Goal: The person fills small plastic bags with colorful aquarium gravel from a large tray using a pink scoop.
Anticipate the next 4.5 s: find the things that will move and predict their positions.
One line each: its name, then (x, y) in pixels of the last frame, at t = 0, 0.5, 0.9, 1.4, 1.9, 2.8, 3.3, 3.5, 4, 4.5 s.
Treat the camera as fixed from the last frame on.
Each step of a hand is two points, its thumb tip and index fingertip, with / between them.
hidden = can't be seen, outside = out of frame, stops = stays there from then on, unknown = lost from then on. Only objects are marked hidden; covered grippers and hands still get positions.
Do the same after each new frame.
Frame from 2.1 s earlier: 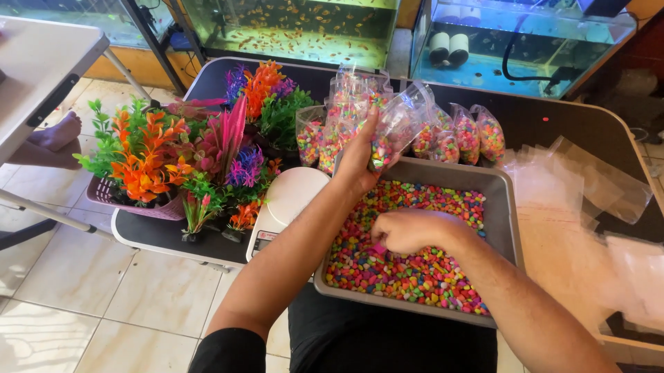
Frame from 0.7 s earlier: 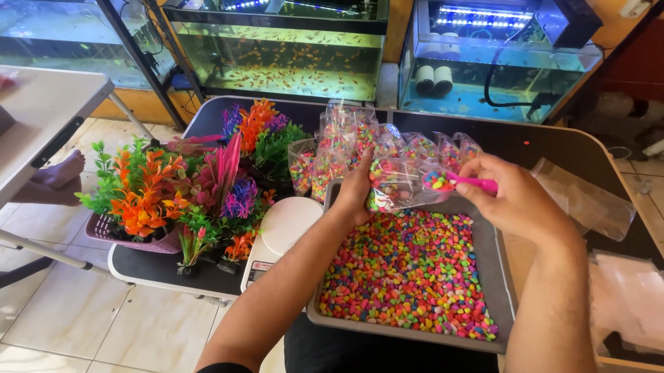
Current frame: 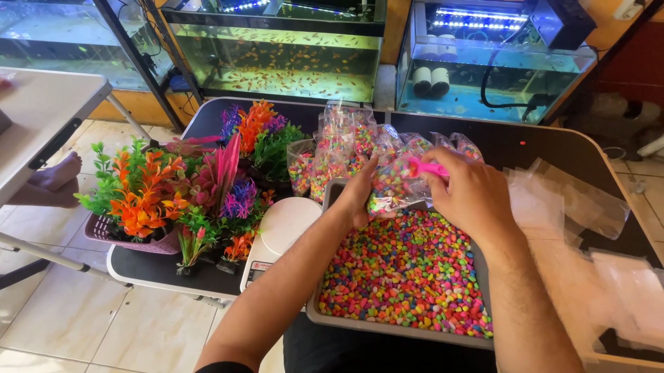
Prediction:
pink plastic scoop: (423, 168) (424, 152) (448, 175) (414, 256) (414, 256) (414, 256) (414, 256) (414, 256) (414, 256) (407, 259)
clear plastic bag of colorful gravel: (396, 186) (391, 174) (376, 169) (379, 155) (417, 154) (407, 155) (411, 154) (408, 159) (398, 157) (383, 150)
left hand: (380, 153)/(394, 175) (372, 146)/(400, 177) (348, 142)/(381, 152) (332, 146)/(372, 138) (418, 188)/(401, 143) (411, 173)/(402, 170) (410, 179)/(396, 160) (420, 200)/(409, 158) (403, 187)/(395, 168) (396, 176)/(385, 163)
right hand: (429, 179)/(423, 163) (433, 159)/(430, 149) (451, 177)/(450, 181) (364, 207)/(380, 156) (425, 175)/(431, 148) (424, 164)/(425, 150) (413, 173)/(416, 155) (412, 177)/(414, 159) (444, 170)/(441, 177) (417, 262)/(416, 255)

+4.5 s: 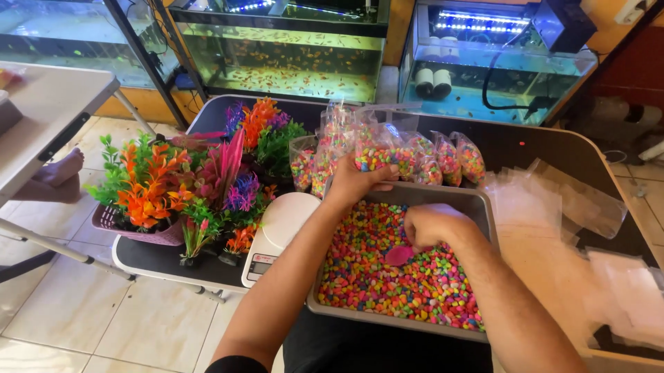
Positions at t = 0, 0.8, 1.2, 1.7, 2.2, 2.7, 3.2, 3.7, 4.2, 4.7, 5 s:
pink plastic scoop: (406, 253) (385, 256) (368, 266) (387, 223) (450, 171) (455, 174) (443, 174) (451, 152) (479, 135) (440, 216) (438, 217)
clear plastic bag of colorful gravel: (384, 145) (386, 150) (386, 150) (387, 153) (406, 183) (422, 194) (416, 193) (408, 170) (380, 143) (397, 155) (397, 152)
left hand: (396, 170)/(385, 159) (394, 168)/(385, 157) (395, 170)/(387, 158) (395, 174)/(387, 162) (403, 207)/(403, 190) (412, 228)/(417, 211) (411, 226)/(416, 209) (409, 197)/(412, 182) (396, 173)/(388, 160) (395, 185)/(381, 168) (393, 182)/(380, 166)
right hand: (416, 256)/(415, 250) (399, 260)/(401, 264) (366, 258)/(365, 264) (392, 217)/(391, 233) (464, 180)/(448, 170) (460, 178)/(456, 172) (449, 174)/(437, 167) (466, 150)/(455, 152) (495, 139)/(485, 125) (448, 208)/(434, 214) (446, 225)/(448, 223)

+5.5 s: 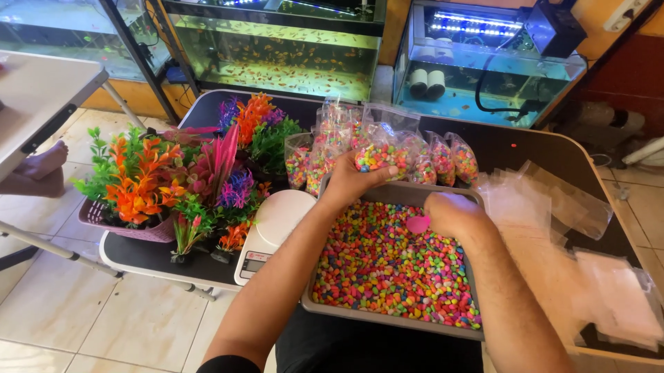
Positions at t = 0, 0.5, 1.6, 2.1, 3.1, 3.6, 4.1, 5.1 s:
pink plastic scoop: (424, 223) (390, 244) (462, 167) (440, 168) (436, 198) (417, 239) stops
clear plastic bag of colorful gravel: (386, 146) (383, 146) (411, 186) (410, 187) (380, 150) (396, 164) (405, 151) (404, 150)
left hand: (394, 170)/(379, 162) (395, 172)/(382, 159) (400, 205)/(401, 196) (402, 208)/(404, 198) (369, 144)/(373, 152) (382, 154)/(391, 152) (405, 172)/(397, 154) (408, 183)/(399, 155)
right hand: (431, 225)/(428, 224) (389, 242)/(391, 249) (461, 179)/(461, 157) (443, 179)/(441, 163) (449, 198)/(440, 193) (398, 184)/(399, 159) (410, 165)/(410, 144) (402, 191)/(410, 146)

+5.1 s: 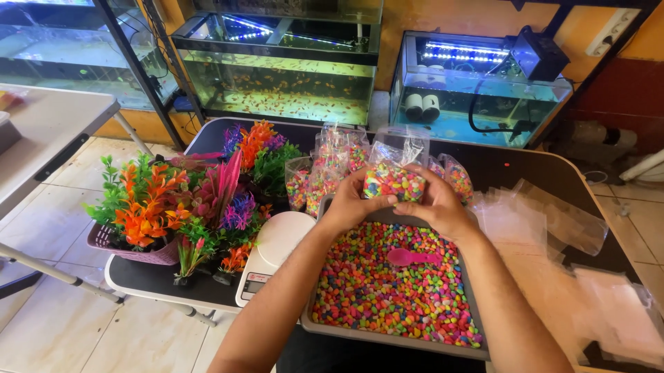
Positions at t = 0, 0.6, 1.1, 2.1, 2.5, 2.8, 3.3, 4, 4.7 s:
pink plastic scoop: (412, 257) (412, 257) (412, 257) (402, 226) (385, 249) (373, 282) (382, 247) (446, 180) (423, 183)
clear plastic bag of colorful gravel: (396, 171) (394, 174) (390, 176) (377, 168) (377, 166) (377, 167) (381, 169) (403, 202) (402, 204)
left hand: (400, 202)/(392, 175) (383, 178)/(383, 175) (401, 205)/(394, 182) (373, 188)/(360, 176) (386, 189)/(371, 177) (385, 190)/(371, 178) (384, 194)/(371, 180) (399, 228)/(396, 216) (400, 232)/(401, 211)
right hand: (396, 210)/(402, 167) (397, 196)/(398, 170) (401, 187)/(399, 171) (411, 236)/(410, 236) (392, 256)/(391, 257) (380, 284)/(376, 287) (387, 235)/(381, 247) (449, 188)/(450, 177) (436, 189)/(427, 178)

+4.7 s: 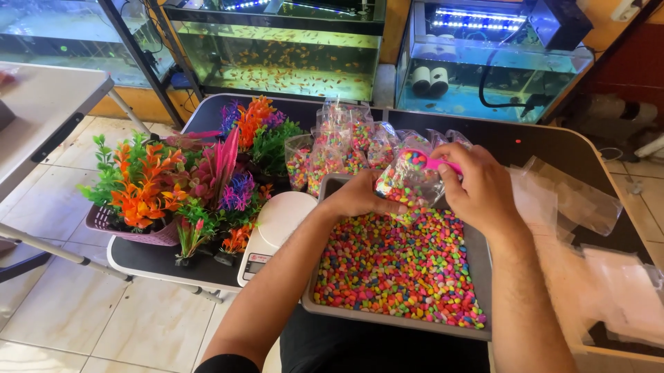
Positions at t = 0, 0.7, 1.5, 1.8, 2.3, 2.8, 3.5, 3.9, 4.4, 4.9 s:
pink plastic scoop: (432, 163) (486, 132) (422, 215) (404, 242) (387, 236) (431, 180) (425, 131) (445, 141) (443, 202) (404, 248)
clear plastic bag of colorful gravel: (408, 184) (385, 147) (379, 142) (382, 144) (378, 143) (391, 154) (403, 167) (403, 168) (381, 148) (393, 159)
left hand: (406, 214)/(406, 192) (392, 175)/(385, 161) (394, 168)/(377, 150) (395, 167)/(379, 150) (385, 163)/(372, 153) (396, 174)/(391, 165) (405, 194)/(408, 179) (405, 191)/(404, 181) (389, 162)/(377, 152) (400, 179)/(392, 162)
right hand: (444, 169)/(435, 157) (500, 141)/(496, 130) (430, 225)/(429, 220) (412, 240)/(406, 247) (393, 233)/(384, 238) (436, 190)/(430, 178) (429, 138)/(429, 130) (461, 143)/(448, 133) (455, 196)/(447, 197) (401, 173)/(411, 139)

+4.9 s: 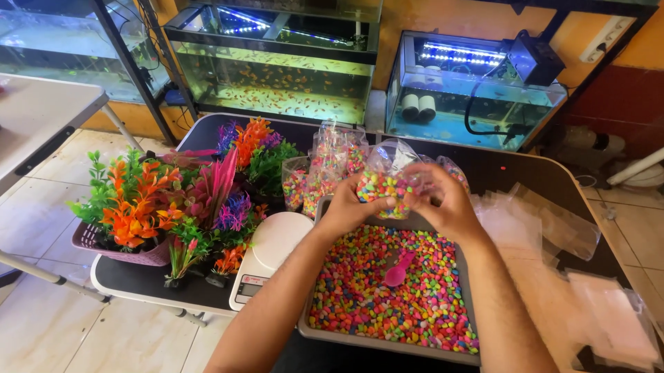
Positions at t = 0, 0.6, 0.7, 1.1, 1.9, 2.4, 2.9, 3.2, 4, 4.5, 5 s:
clear plastic bag of colorful gravel: (388, 184) (384, 181) (384, 179) (392, 185) (397, 176) (392, 181) (388, 178) (395, 184) (390, 181) (353, 183) (277, 203)
left hand: (394, 204)/(386, 187) (390, 195)/(379, 184) (387, 192)/(379, 181) (363, 170)/(373, 171) (387, 186)/(387, 185) (374, 179)/(380, 185) (397, 205)/(390, 187) (391, 203)/(383, 195) (399, 208)/(392, 189) (362, 203)/(346, 186) (292, 224)/(277, 204)
right hand: (397, 198)/(405, 166) (377, 218)/(376, 189) (377, 206)/(378, 188) (385, 206)/(388, 191) (397, 203)/(402, 180) (393, 200)/(399, 176) (394, 194)/(401, 173) (425, 165)/(428, 166) (391, 208)/(394, 185) (399, 202)/(394, 180) (361, 236)/(359, 220)

